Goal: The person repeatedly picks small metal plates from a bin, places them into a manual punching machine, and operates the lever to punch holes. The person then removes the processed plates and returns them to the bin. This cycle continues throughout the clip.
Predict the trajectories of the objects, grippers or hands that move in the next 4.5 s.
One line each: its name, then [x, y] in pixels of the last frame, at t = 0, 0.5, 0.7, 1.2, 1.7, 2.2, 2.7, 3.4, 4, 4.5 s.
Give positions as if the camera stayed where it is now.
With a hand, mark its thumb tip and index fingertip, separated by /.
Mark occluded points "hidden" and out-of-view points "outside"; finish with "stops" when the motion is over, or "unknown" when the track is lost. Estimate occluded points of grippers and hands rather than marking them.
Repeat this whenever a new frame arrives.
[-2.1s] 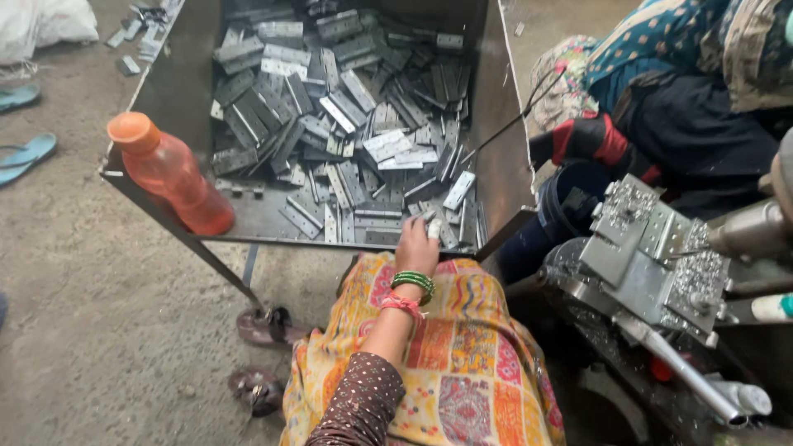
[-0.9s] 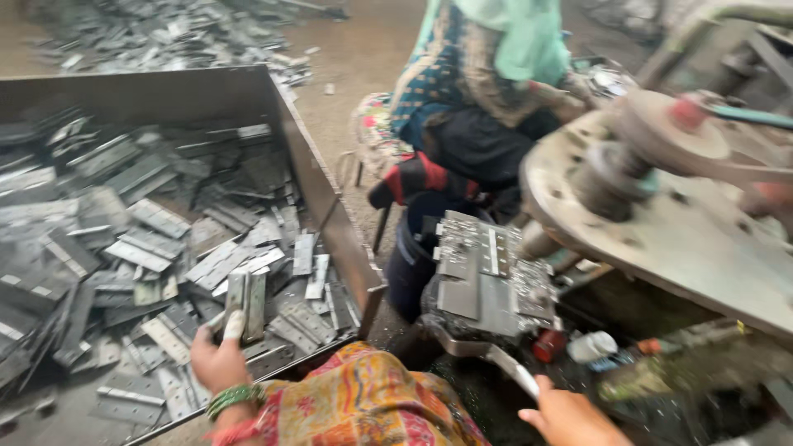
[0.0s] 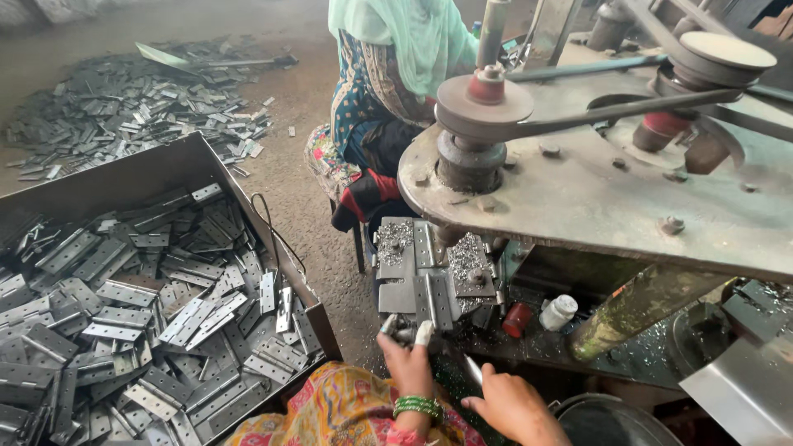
steel hinge plate: [435, 300] [436, 288] [436, 279] [434, 278] [434, 277] [433, 266] [433, 255] [434, 251] [430, 294] [415, 293]
metal machine lever: [475, 373] [471, 367] [470, 369] [470, 399] [468, 392] [468, 397] [468, 395] [472, 382] stops
left hand: [426, 327]/[399, 321] [437, 324]/[434, 309] [435, 316]/[432, 302] [436, 323]/[433, 310] [438, 314]/[430, 302] [433, 305]/[431, 294] [433, 294]/[431, 284] [433, 291]/[433, 291] [440, 312]/[434, 305] [429, 326]/[422, 305]
right hand: [466, 402]/[490, 382] [469, 406]/[492, 379] [470, 406]/[494, 384] [471, 427]/[491, 407] [465, 414]/[485, 388] [461, 412]/[484, 381] [460, 412]/[481, 392] [478, 400]/[495, 376] [491, 368]/[500, 352] [487, 373]/[497, 358]

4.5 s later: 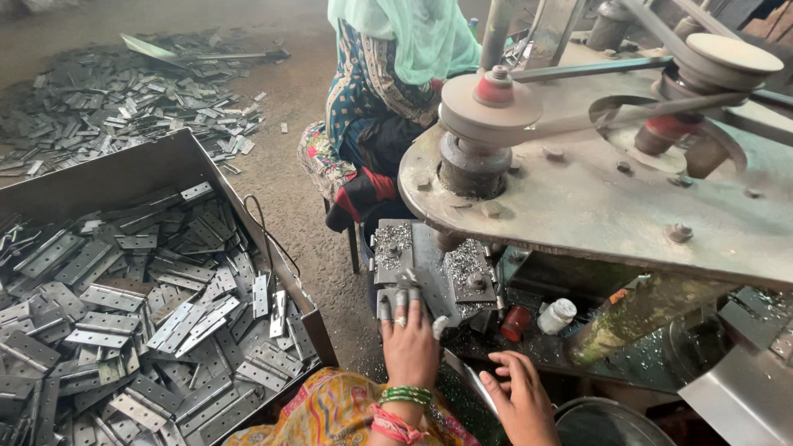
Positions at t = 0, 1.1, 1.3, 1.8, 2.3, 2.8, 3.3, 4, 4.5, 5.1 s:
steel hinge plate: [411, 295] [430, 281] [431, 279] [432, 266] [430, 256] [430, 245] stops
steel hinge plate: hidden hidden hidden hidden hidden hidden hidden [294, 350] [258, 351] [435, 297]
metal machine lever: [475, 384] [470, 384] [467, 398] [468, 397] [469, 400] [470, 397] [490, 360] [507, 355] [491, 360] [464, 364]
left hand: [426, 327]/[419, 307] [435, 310]/[428, 292] [433, 313]/[427, 296] [435, 302]/[431, 291] [432, 295]/[429, 286] [433, 284]/[429, 274] [363, 340]/[353, 328] [307, 363]/[271, 364] [272, 358]/[263, 345] [408, 331]/[387, 309]
right hand: [485, 374]/[494, 358] [473, 418]/[489, 389] [455, 418]/[476, 376] [457, 419]/[481, 390] [458, 415]/[482, 389] [461, 416]/[485, 379] [504, 357]/[510, 337] [530, 344]/[538, 327] [507, 362]/[512, 345] [474, 376]/[480, 364]

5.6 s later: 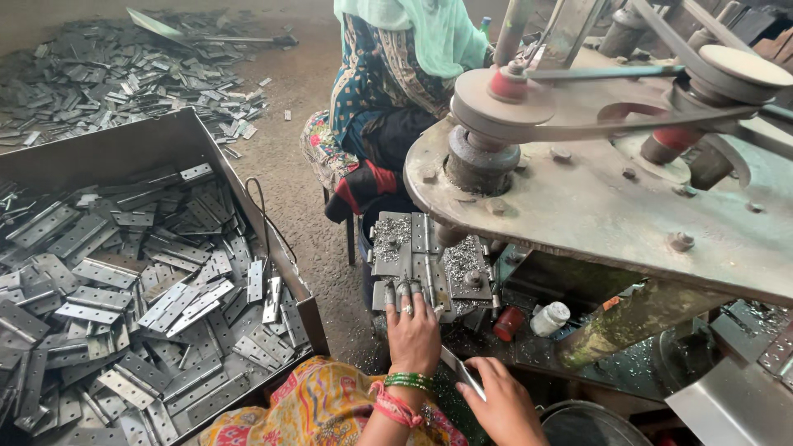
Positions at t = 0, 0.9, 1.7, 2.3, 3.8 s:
steel hinge plate: [430, 280] [429, 266] [428, 242] [433, 295] [416, 287]
metal machine lever: [461, 370] [457, 397] [459, 378] [458, 366] [459, 371]
left hand: [428, 318]/[421, 298] [425, 303]/[422, 286] [424, 276]/[423, 265] [430, 337]/[426, 318] [411, 315]/[396, 296]
right hand: [463, 386]/[472, 361] [446, 420]/[470, 386] [454, 410]/[479, 391] [467, 371]/[483, 338] [474, 376]/[486, 350]

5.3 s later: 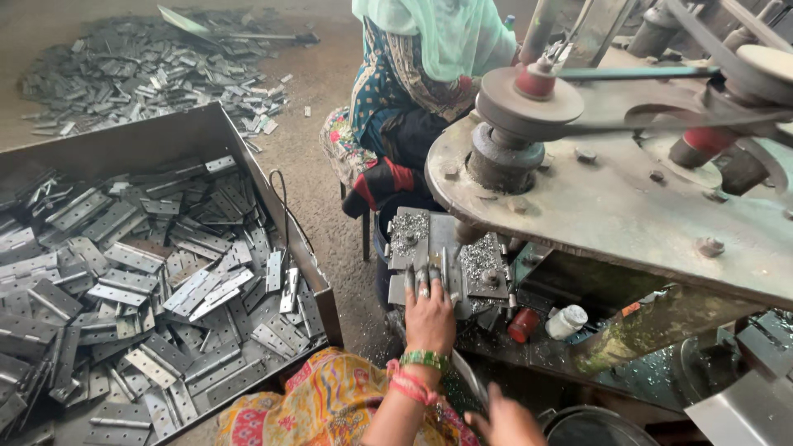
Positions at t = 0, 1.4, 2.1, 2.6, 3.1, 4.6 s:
steel hinge plate: [445, 273] [446, 236] stops
steel hinge plate: hidden hidden hidden hidden [205, 355] [419, 274]
metal machine lever: [472, 382] [472, 393] [505, 354] [505, 354] hidden [470, 359]
left hand: [443, 304]/[438, 286] [448, 291]/[446, 281] [229, 359]/[226, 340] [205, 361]/[197, 344] [178, 376]/[152, 374] [434, 309]/[420, 281]
right hand: [466, 414]/[494, 379] [452, 411]/[482, 387] [532, 340]/[542, 322] unknown

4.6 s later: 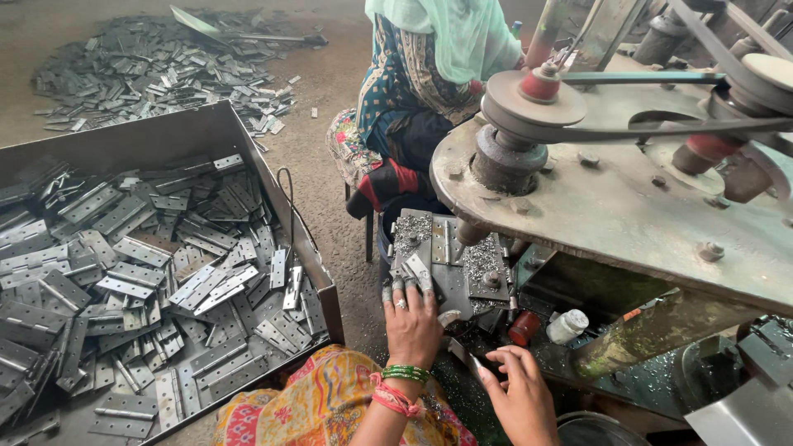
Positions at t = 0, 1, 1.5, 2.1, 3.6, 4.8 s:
steel hinge plate: [421, 276] [409, 259] [418, 288] [423, 266] [446, 270] [448, 242]
metal machine lever: [470, 362] [467, 358] [466, 356] [468, 361] [469, 381] [471, 382]
left hand: [435, 311]/[421, 283] [417, 315]/[415, 301] [431, 322]/[418, 286] [428, 318]/[424, 306] [445, 303]/[439, 285] [441, 275]/[440, 268]
right hand: [483, 370]/[491, 357] [481, 370]/[490, 355] [483, 369]/[490, 357] [482, 374]/[491, 360] [471, 414]/[483, 393] [465, 410]/[487, 383]

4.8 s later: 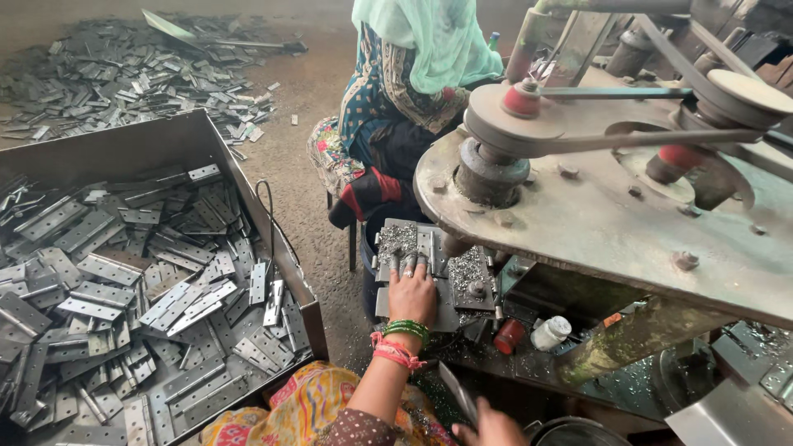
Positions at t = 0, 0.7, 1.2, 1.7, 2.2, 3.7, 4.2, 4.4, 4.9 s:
steel hinge plate: [432, 251] [440, 336] [411, 298] [428, 285] [430, 286] [432, 247] stops
steel hinge plate: hidden hidden hidden hidden hidden hidden hidden [194, 359] [256, 322]
metal machine lever: [458, 391] [461, 388] [455, 382] [456, 381] [453, 389] [461, 395] [473, 353] [473, 353] [470, 365]
left hand: [426, 285]/[425, 277] [430, 351]/[428, 336] [428, 316]/[424, 297] [438, 309]/[425, 282] [427, 314]/[423, 296] [425, 308]/[421, 299] [206, 364]/[202, 342] [203, 375]/[203, 359] [245, 348]/[233, 326]
right hand: [453, 421]/[474, 392] [467, 386]/[486, 363] [468, 385]/[485, 361] [465, 396]/[479, 370] [451, 426]/[471, 402] [456, 404]/[473, 388] unknown

